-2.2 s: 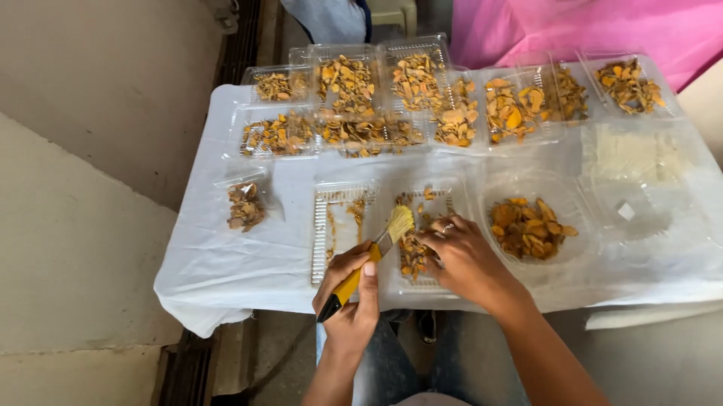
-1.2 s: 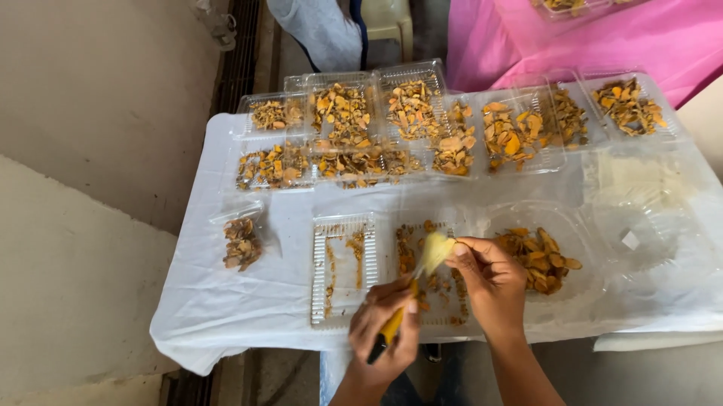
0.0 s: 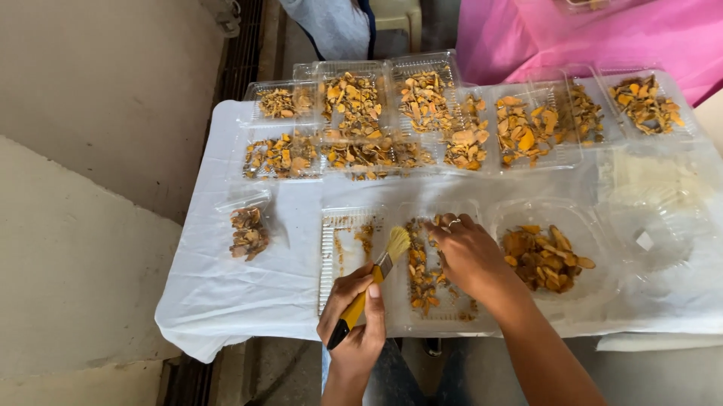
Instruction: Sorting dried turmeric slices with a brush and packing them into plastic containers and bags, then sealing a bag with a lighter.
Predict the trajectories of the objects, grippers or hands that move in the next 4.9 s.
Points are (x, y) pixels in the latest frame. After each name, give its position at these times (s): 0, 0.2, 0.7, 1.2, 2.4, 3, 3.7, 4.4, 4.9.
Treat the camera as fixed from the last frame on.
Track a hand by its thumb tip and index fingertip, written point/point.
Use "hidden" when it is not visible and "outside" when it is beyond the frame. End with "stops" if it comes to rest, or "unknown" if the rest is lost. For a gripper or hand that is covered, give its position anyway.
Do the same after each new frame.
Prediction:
yellow-handled paintbrush: (371, 285) (368, 285) (380, 290) (395, 293) (390, 279) (380, 279) (397, 293) (409, 298) (389, 292)
dried turmeric slice: hidden hidden (429, 246) (446, 236) hidden hidden hidden hidden hidden
left hand: (376, 290)/(372, 279) (374, 289)/(370, 280) (384, 295)/(383, 284) (400, 303)/(395, 290) (395, 286)/(391, 273) (384, 286)/(379, 271) (402, 298)/(400, 288) (418, 308)/(413, 300) (393, 297)/(390, 289)
right hand: (462, 255)/(424, 218) (436, 243)/(436, 246) (430, 254)/(429, 249) (441, 250)/(446, 242) (477, 238)/(473, 225) (443, 234)/(439, 249) (461, 248)/(455, 238) (455, 260)/(463, 245) (540, 260)/(541, 253)

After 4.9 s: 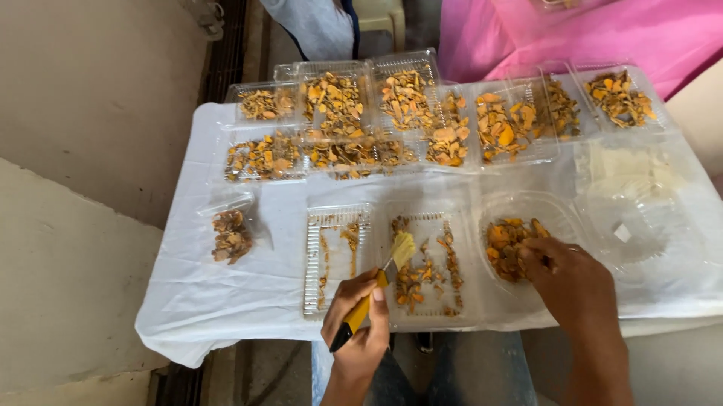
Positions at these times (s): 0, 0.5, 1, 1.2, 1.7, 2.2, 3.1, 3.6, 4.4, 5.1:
yellow-handled paintbrush: (375, 289) (352, 294) (358, 290) (359, 292) (399, 311) (356, 291) (379, 303) (368, 292) (387, 311) (360, 299)
left hand: (378, 293)/(376, 285) (354, 300)/(352, 289) (361, 296)/(359, 285) (362, 298)/(359, 287) (397, 324)/(395, 312) (357, 301)/(351, 290) (381, 310)/(378, 302) (372, 298)/(369, 287) (392, 320)/(387, 314) (365, 306)/(359, 298)
right hand: (525, 253)/(526, 246) (458, 254)/(430, 253) (423, 254)/(430, 257) (427, 247)/(422, 243) (451, 266)/(442, 252) (514, 249)/(515, 235) (449, 254)/(443, 247) (530, 258)/(530, 237) (439, 276)/(434, 267) (529, 263)/(541, 267)

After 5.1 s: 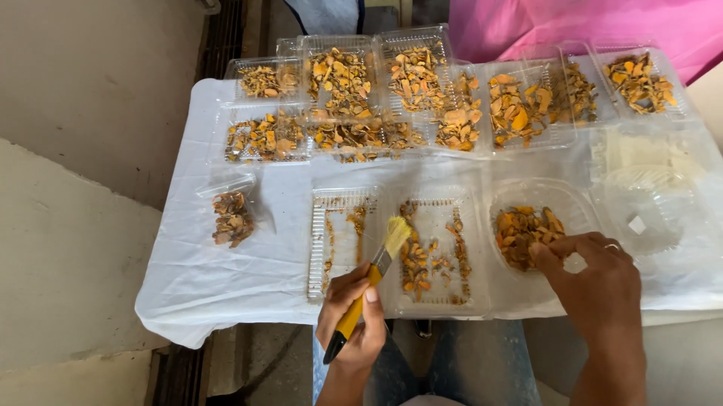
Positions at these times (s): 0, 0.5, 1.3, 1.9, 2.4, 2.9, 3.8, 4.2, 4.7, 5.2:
yellow-handled paintbrush: (368, 284) (361, 286) (399, 294) (383, 296) (395, 279) (359, 276) (383, 282) (349, 280) (393, 278) (400, 279)
dried turmeric slice: hidden hidden (451, 245) (444, 245) (480, 243) hidden hidden hidden hidden hidden
dried turmeric slice: hidden hidden hidden hidden hidden hidden hidden hidden (442, 234) (456, 241)
left hand: (374, 292)/(368, 284) (367, 293)/(361, 285) (400, 294)/(405, 285) (385, 305)/(385, 294) (395, 286)/(394, 280) (362, 282)/(356, 273) (388, 293)/(383, 285) (352, 287)/(347, 276) (395, 287)/(392, 277) (399, 287)/(396, 277)
right hand: (540, 251)/(552, 255) (420, 252)/(418, 251) (454, 253)/(447, 243) (448, 252)/(443, 244) (485, 252)/(482, 243) (459, 231)/(454, 219) (441, 241)/(435, 230) (410, 230)/(406, 216) (446, 244)/(439, 230) (457, 251)/(452, 235)

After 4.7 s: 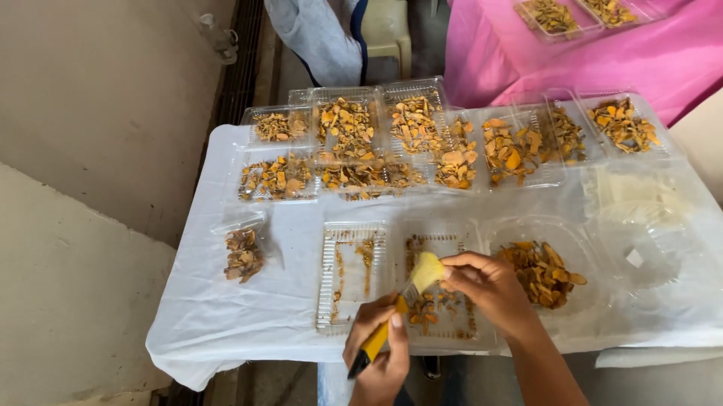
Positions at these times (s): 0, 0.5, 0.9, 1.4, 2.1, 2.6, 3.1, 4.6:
yellow-handled paintbrush: (395, 311) (402, 312) (381, 303) (357, 305) (348, 310) (355, 306) (392, 313) (365, 311)
dried turmeric slice: (443, 268) (457, 275) (466, 279) hidden hidden hidden hidden hidden
left hand: (398, 320)/(395, 311) (402, 320)/(399, 310) (383, 311)/(380, 302) (358, 313)/(352, 301) (347, 317)/(343, 307) (354, 311)/(354, 302) (393, 322)/(390, 312) (367, 318)/(364, 310)
right hand: (447, 278)/(440, 264) (458, 285)/(452, 270) (473, 292)/(469, 283) (430, 286)/(427, 270) (434, 277)/(425, 265) (423, 273)/(426, 269) (448, 277)/(439, 276) (425, 282)/(420, 275)

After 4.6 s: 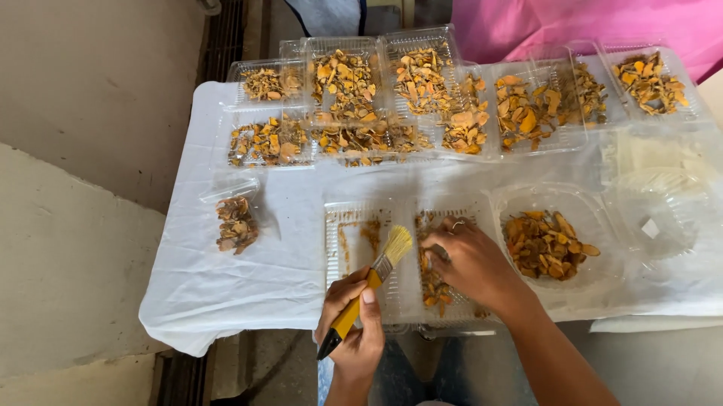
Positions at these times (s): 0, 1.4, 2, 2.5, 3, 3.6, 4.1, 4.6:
yellow-handled paintbrush: (367, 288) (405, 290) (370, 287) (391, 289) (425, 288) (388, 280) (384, 284) (417, 296)
dried turmeric slice: hidden hidden hidden (445, 242) (462, 251) hidden hidden hidden
dried turmeric slice: hidden hidden hidden hidden hidden hidden (438, 249) (467, 243)
left hand: (370, 295)/(366, 286) (409, 295)/(405, 290) (373, 294)/(367, 286) (394, 297)/(389, 289) (430, 297)/(425, 287) (392, 286)/(388, 276) (389, 288)/(384, 280) (419, 300)/(417, 296)
right hand: (429, 254)/(424, 246) (498, 245)/(497, 239) (436, 255)/(415, 239) (453, 262)/(448, 245) (459, 261)/(453, 254) (461, 266)/(454, 248) (447, 254)/(443, 250) (470, 252)/(463, 254)

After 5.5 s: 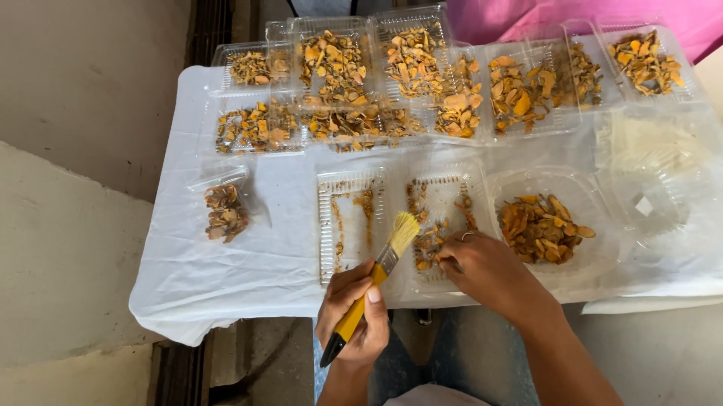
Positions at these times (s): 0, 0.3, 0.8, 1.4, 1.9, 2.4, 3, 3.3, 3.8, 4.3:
yellow-handled paintbrush: (372, 284) (377, 286) (423, 289) (379, 273) (372, 273) (401, 285) (421, 293) (421, 280) (382, 266) (368, 264)
dried turmeric slice: hidden (435, 253) (462, 229) hidden hidden hidden hidden hidden hidden hidden
dried turmeric slice: hidden hidden hidden hidden (426, 234) (452, 229) (463, 224) (464, 229) hidden hidden
left hand: (375, 290)/(370, 281) (380, 291)/(375, 282) (429, 297)/(424, 290) (385, 280)/(378, 271) (378, 280)/(371, 272) (404, 292)/(400, 282) (431, 299)/(424, 292) (427, 286)/(424, 281) (388, 271)/(381, 265) (375, 271)/(368, 263)
right hand: (440, 262)/(444, 263) (439, 259)/(438, 257) (463, 237)/(461, 231) (441, 250)/(436, 237) (432, 239)/(428, 236) (462, 231)/(453, 224) (467, 229)/(461, 222) (469, 231)/(463, 227) (544, 247)/(541, 223) (426, 256)/(424, 245)

